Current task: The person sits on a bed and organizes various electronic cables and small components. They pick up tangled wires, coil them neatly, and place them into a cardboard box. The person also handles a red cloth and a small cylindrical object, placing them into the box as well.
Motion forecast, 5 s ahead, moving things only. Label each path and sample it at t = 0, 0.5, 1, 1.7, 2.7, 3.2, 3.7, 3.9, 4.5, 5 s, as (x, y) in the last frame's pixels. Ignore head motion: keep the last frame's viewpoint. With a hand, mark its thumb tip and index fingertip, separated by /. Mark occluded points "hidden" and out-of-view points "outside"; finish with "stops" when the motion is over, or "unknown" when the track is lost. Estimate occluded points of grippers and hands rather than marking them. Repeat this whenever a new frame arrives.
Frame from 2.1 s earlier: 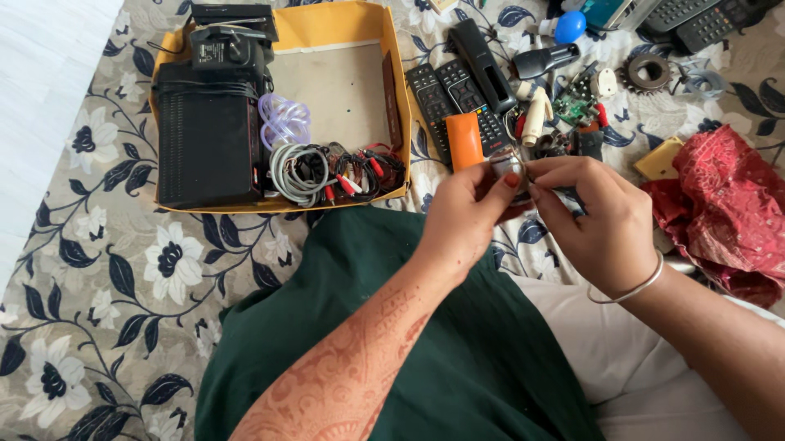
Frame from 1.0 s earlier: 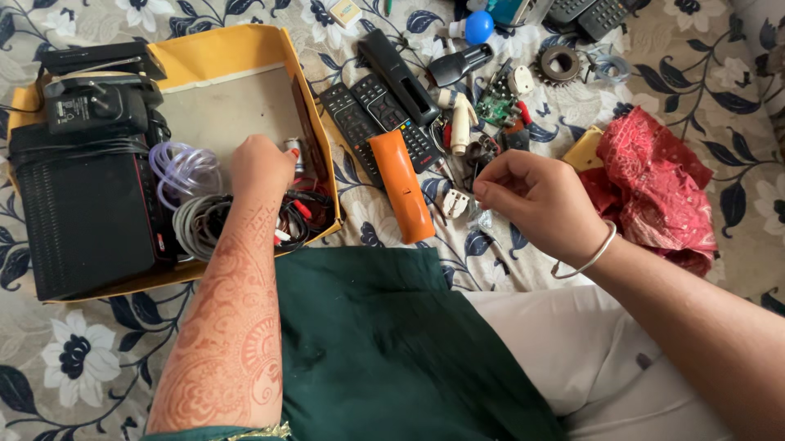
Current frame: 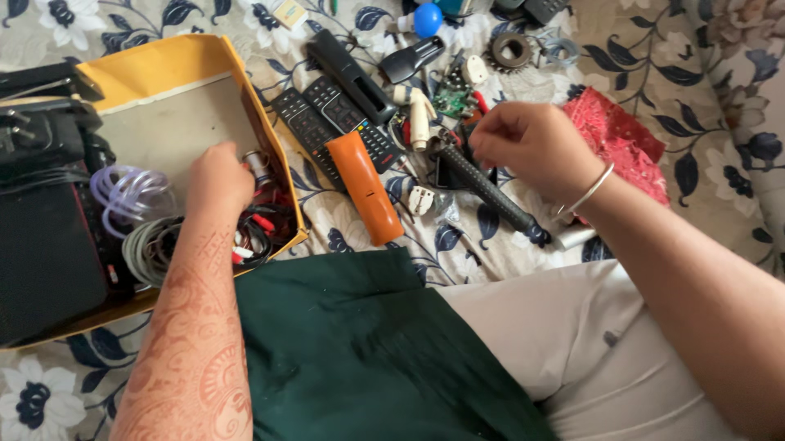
larger silver-grey cylindrical capacitor: (574, 236) (574, 236) (574, 236) (574, 236) (450, 198) (390, 223) (391, 227) (388, 226) (394, 241) (400, 255)
red patterned cloth: (619, 141) (619, 141) (598, 189) (652, 145) (670, 235) (670, 235) (670, 235) (648, 232) (380, 243) (443, 245)
left hand: (242, 163)/(239, 153) (233, 167)/(229, 149) (259, 156)/(257, 136) (374, 226)/(368, 210) (407, 225)/(418, 235) (398, 224)/(404, 225) (411, 229)/(403, 226) (408, 227)/(400, 226) (417, 257)/(412, 230) (409, 253)/(404, 226)
right hand: (475, 142)/(475, 142) (509, 132)/(510, 137) (533, 164)/(531, 162) (592, 201)/(618, 191) (441, 233)/(463, 182) (597, 159)/(650, 115) (658, 142)/(703, 126) (657, 168)/(701, 146) (419, 257)/(386, 203) (446, 253)/(437, 193)

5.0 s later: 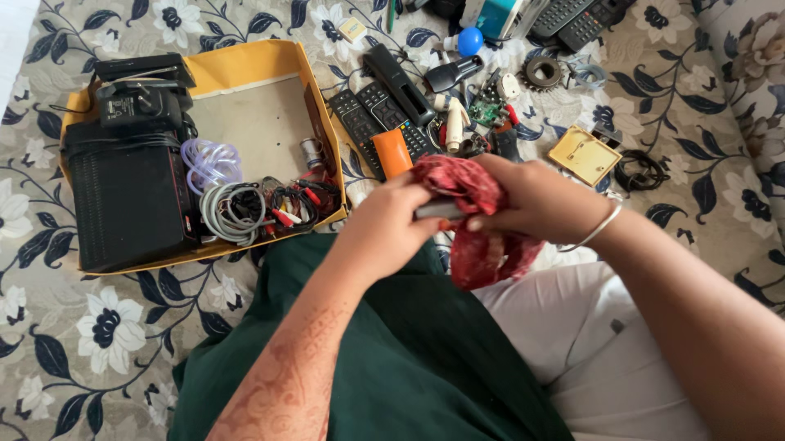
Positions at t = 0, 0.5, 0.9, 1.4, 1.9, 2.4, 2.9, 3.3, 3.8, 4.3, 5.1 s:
larger silver-grey cylindrical capacitor: (438, 211) (273, 132) (296, 148) (296, 150) (296, 157) (292, 156) (292, 154) (307, 142) (323, 146) (317, 146) (316, 154)
red patterned cloth: (476, 211) (529, 191) (521, 193) (521, 194) (536, 181) stops
left hand: (442, 222)/(440, 198) (281, 140)/(273, 150) (295, 159)/(284, 155) (304, 155)/(284, 157) (292, 144)/(276, 156) (280, 145)/(283, 133) (298, 157)/(275, 150) (295, 145)/(300, 128) (322, 141)/(321, 128) (308, 155)/(307, 129) (309, 177)/(302, 171)
right hand: (475, 228)/(472, 176) (522, 189)/(539, 160) (510, 199)/(520, 163) (509, 203)/(518, 156) (524, 186)/(535, 146) (523, 187)/(532, 147) stops

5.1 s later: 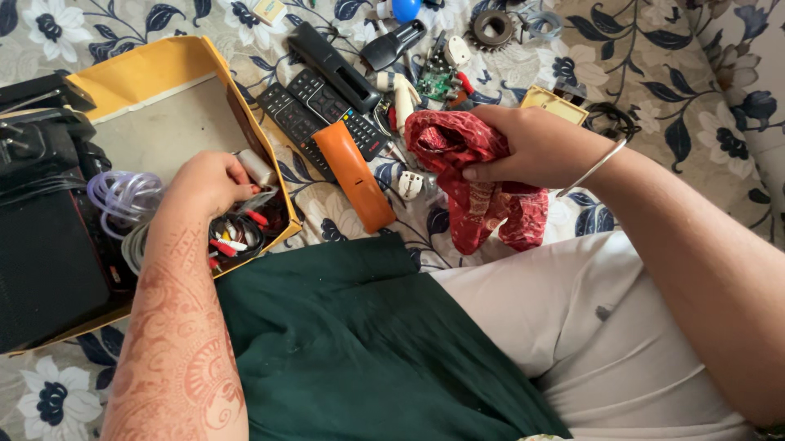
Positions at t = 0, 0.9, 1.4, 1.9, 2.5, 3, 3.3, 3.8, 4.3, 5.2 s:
red patterned cloth: (472, 175) (483, 174) (483, 175) (503, 164) (662, 12) (522, 196) (513, 200) (423, 237) (428, 209) (417, 209)
black curved textured handle: hidden hidden hidden hidden (469, 177) (437, 162) (431, 163) (335, 219) (78, 73) (122, 80)
left hand: (250, 195)/(242, 190) (253, 158)/(239, 160) (248, 159)/(246, 156) (230, 132)/(233, 133) (291, 124)/(269, 125) (349, 227)/(334, 228) (347, 221)/(338, 223) (384, 201)/(394, 188) (130, 128)/(108, 128) (145, 57)/(161, 69)
right hand: (469, 178)/(469, 128) (481, 172)/(486, 127) (478, 175)/(483, 124) (501, 155)/(502, 121) (669, 38)/(696, 7) (454, 187)/(474, 147) (464, 187)/(477, 158) (392, 202)/(384, 178) (425, 174)/(425, 149) (407, 182)/(409, 159)

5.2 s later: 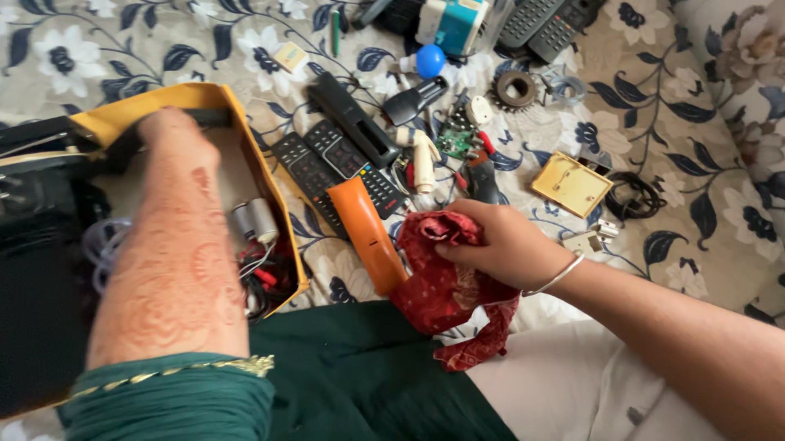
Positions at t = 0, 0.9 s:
red patterned cloth: (451, 279) (519, 253)
black curved textured handle: (153, 125) (187, 138)
left hand: (175, 99)/(190, 110) (404, 238)/(351, 201)
right hand: (443, 253)/(444, 225) (505, 216)/(518, 187)

